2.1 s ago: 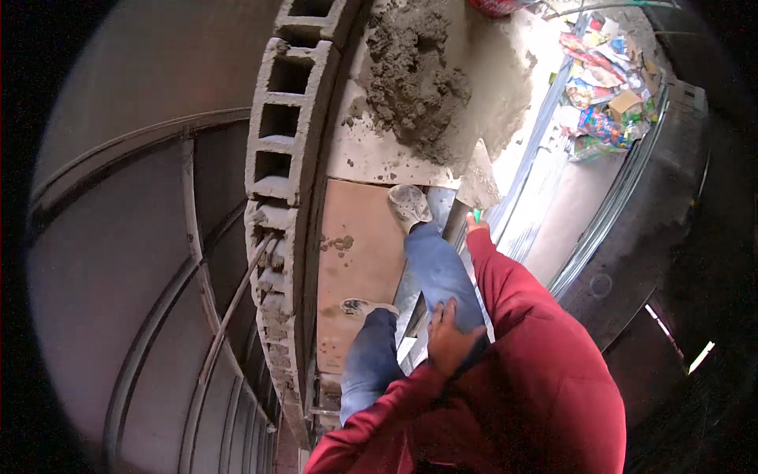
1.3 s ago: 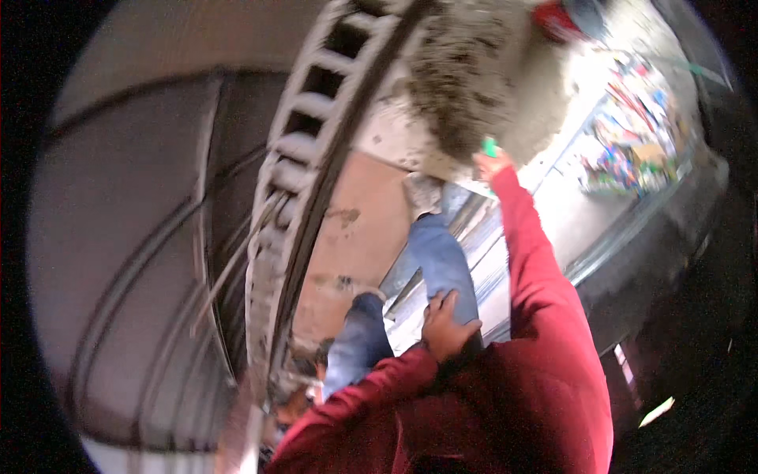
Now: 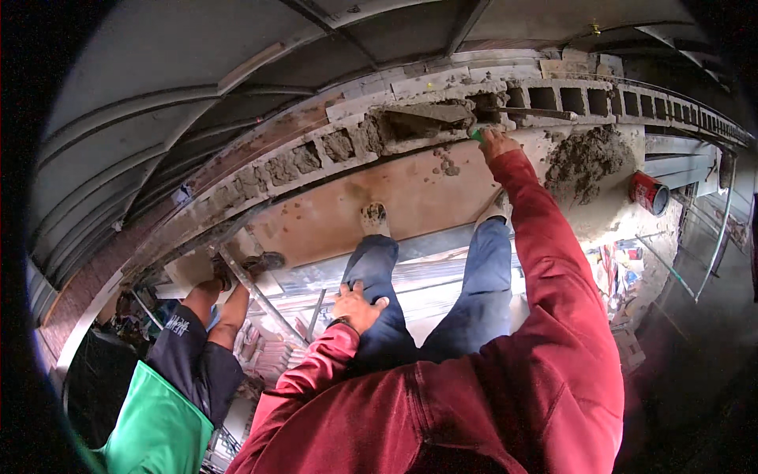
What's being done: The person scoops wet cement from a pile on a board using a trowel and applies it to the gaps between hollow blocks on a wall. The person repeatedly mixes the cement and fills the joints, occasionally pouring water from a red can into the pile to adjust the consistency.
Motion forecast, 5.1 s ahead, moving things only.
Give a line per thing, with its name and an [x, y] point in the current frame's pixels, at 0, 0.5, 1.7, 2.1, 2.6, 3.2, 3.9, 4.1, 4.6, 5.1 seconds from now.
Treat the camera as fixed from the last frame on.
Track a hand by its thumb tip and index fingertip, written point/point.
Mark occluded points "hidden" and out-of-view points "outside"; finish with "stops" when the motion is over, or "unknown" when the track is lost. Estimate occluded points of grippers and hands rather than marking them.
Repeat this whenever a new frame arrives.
metal trowel with green handle: [441, 116] [471, 125] [384, 176] [378, 166] [374, 171] [438, 199] [575, 222] [578, 188] [622, 171] [587, 201]
left hand: [385, 303]/[356, 282] [377, 301]/[351, 285] [363, 304]/[343, 292] [359, 300]/[342, 288] [358, 301]/[342, 292] [374, 288]/[357, 267] [524, 310]/[521, 283] unknown
right hand: [485, 146]/[486, 132] [457, 175]/[463, 170] [375, 222]/[387, 211] [391, 210]/[399, 202] [381, 216]/[390, 206] [434, 244]/[431, 248] [554, 225]/[546, 232] [569, 212]/[562, 217] [612, 190]/[611, 193] [576, 228]/[581, 226]

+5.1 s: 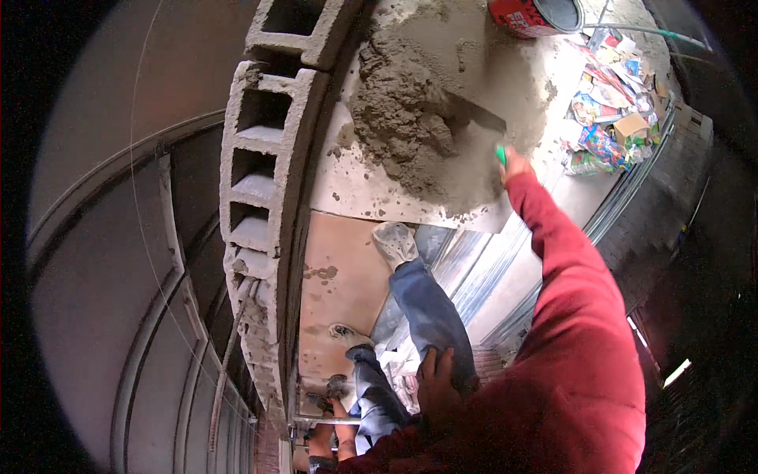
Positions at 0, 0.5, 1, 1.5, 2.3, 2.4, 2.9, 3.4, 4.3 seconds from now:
metal trowel with green handle: [480, 116] [435, 102] [435, 129] [326, 211] [254, 223] [275, 208] [326, 239] [325, 284] [294, 306]
left hand: [477, 378]/[449, 352] [472, 376]/[450, 351] [478, 375]/[454, 353] [475, 380]/[453, 359] [468, 380]/[448, 359] [457, 382]/[440, 362] [370, 429]/[350, 417] [361, 417]/[344, 408] [359, 418]/[344, 408]
right hand: [499, 164]/[504, 152] [434, 144]/[439, 141] [464, 177]/[464, 165] [404, 232]/[402, 218] [314, 235]/[302, 216] [339, 236]/[331, 209] [361, 281]/[366, 267] [357, 322]/[364, 309] [335, 336]/[337, 326]

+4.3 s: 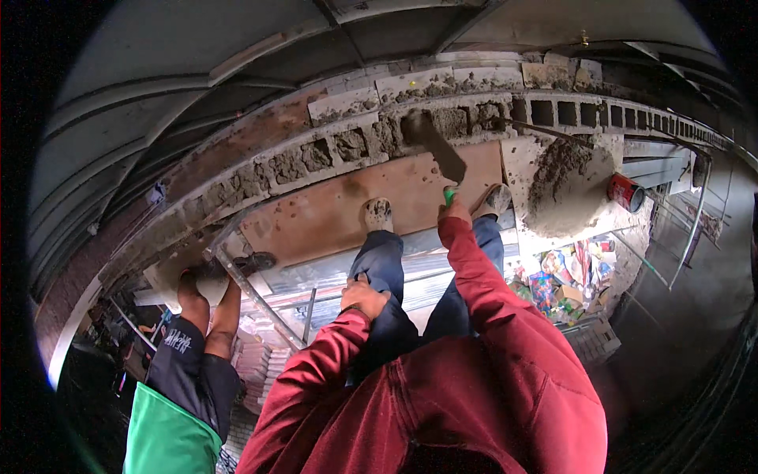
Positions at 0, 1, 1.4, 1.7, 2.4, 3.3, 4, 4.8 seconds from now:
metal trowel with green handle: [445, 156] [478, 169] [488, 158] [501, 154] [502, 158] [535, 148] [520, 189] [559, 173]
left hand: [386, 294]/[359, 276] [382, 294]/[357, 275] [380, 292]/[355, 274] [379, 292]/[354, 274] [377, 279]/[353, 262] [411, 287]/[388, 273] [531, 309]/[533, 298] [530, 314]/[533, 297]
right hand: [442, 206]/[452, 201] [462, 214]/[476, 208] [469, 194]/[477, 191] [488, 194]/[497, 186] [499, 194]/[502, 191] [524, 189]/[526, 185] [516, 203]/[513, 202] [549, 189]/[544, 192]

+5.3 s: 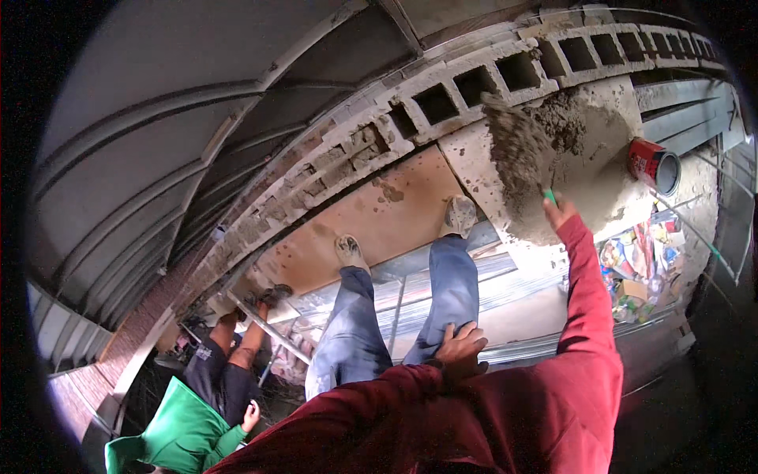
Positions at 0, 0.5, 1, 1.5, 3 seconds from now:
metal trowel with green handle: [521, 152] [428, 104] [467, 123] [440, 104] [525, 172]
left hand: [484, 363]/[484, 342] [499, 356]/[496, 332] [487, 362]/[485, 339] [482, 360]/[481, 338] [464, 360]/[472, 344]
right hand: [545, 199]/[547, 200] [485, 113]/[486, 97] [491, 172]/[505, 160] [480, 155]/[486, 143] [512, 202]/[518, 201]

